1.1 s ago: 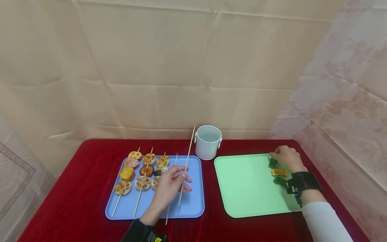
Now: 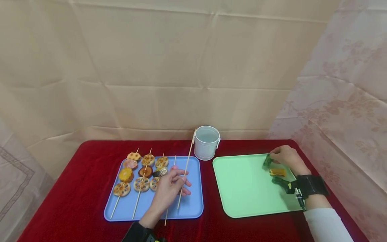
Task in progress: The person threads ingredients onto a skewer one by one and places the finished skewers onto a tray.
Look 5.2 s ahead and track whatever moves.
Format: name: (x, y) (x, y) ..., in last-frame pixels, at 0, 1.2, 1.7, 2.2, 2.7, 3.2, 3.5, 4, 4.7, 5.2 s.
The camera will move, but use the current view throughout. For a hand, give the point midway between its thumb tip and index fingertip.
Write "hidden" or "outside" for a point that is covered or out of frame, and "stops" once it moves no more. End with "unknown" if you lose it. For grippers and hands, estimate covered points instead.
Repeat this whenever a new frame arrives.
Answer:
wooden skewer: (186, 169) (187, 176) (190, 176) (190, 179) (188, 179) (188, 180) (188, 180) (188, 180) (190, 180) (193, 177)
green pepper piece: (267, 161) (229, 153) (221, 149) (222, 146) (218, 147) (217, 147) (217, 148) (216, 149) (212, 152) (214, 147)
left hand: (187, 174) (189, 179) (190, 181) (189, 183) (188, 182) (189, 183) (189, 183) (188, 183) (190, 184) (195, 179)
right hand: (271, 157) (234, 148) (226, 148) (227, 146) (224, 147) (223, 148) (223, 148) (222, 149) (218, 151) (216, 145)

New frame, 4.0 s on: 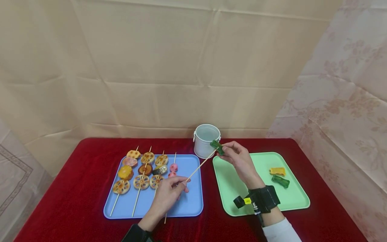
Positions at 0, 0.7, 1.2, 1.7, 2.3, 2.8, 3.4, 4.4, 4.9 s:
wooden skewer: (188, 179) (190, 178) (193, 175) (193, 176) (190, 174) (189, 172) (189, 173) (187, 171) (186, 170)
green pepper piece: (217, 147) (213, 151) (215, 146) (213, 148) (201, 159) (195, 164) (195, 163) (193, 161) (192, 160)
left hand: (189, 182) (190, 182) (196, 177) (195, 177) (193, 176) (191, 175) (191, 174) (190, 172) (188, 171)
right hand: (223, 147) (219, 149) (216, 143) (214, 146) (202, 156) (196, 162) (201, 158) (233, 147) (277, 160)

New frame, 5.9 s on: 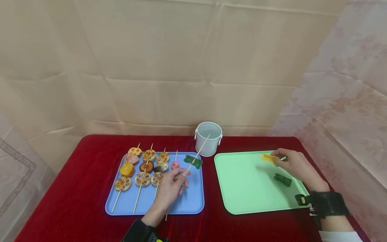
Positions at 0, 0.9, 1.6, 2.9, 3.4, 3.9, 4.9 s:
wooden skewer: (187, 171) (188, 173) (193, 176) stops
green pepper piece: (193, 162) (193, 164) (198, 168) stops
yellow pepper piece: (270, 159) (223, 143) (220, 139) (211, 144) (211, 146) (211, 148) (202, 159)
left hand: (189, 172) (189, 175) (193, 179) stops
right hand: (272, 160) (228, 143) (224, 138) (217, 142) (216, 143) (214, 146) (204, 157)

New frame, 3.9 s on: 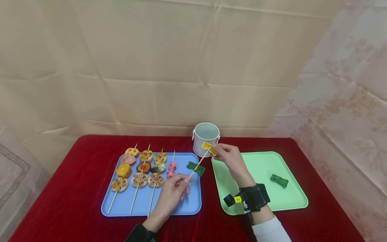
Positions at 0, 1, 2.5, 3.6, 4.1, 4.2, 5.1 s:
wooden skewer: (190, 177) (189, 175) (182, 178) stops
green pepper piece: (196, 169) (194, 167) (187, 167) stops
yellow pepper piece: (209, 149) (200, 159) (191, 158) stops
green pepper piece: (279, 181) (279, 181) (279, 181) (279, 181) (268, 169) (261, 165) (223, 146)
right hand: (212, 146) (201, 157) (272, 165) (281, 179) (268, 168) (262, 165) (226, 146)

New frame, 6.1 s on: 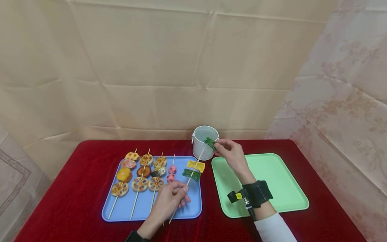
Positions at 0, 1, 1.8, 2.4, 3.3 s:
green pepper piece: (211, 144) (206, 148) (204, 155) (199, 158) hidden
right hand: (215, 144) (210, 148) (207, 155) (203, 157) unknown

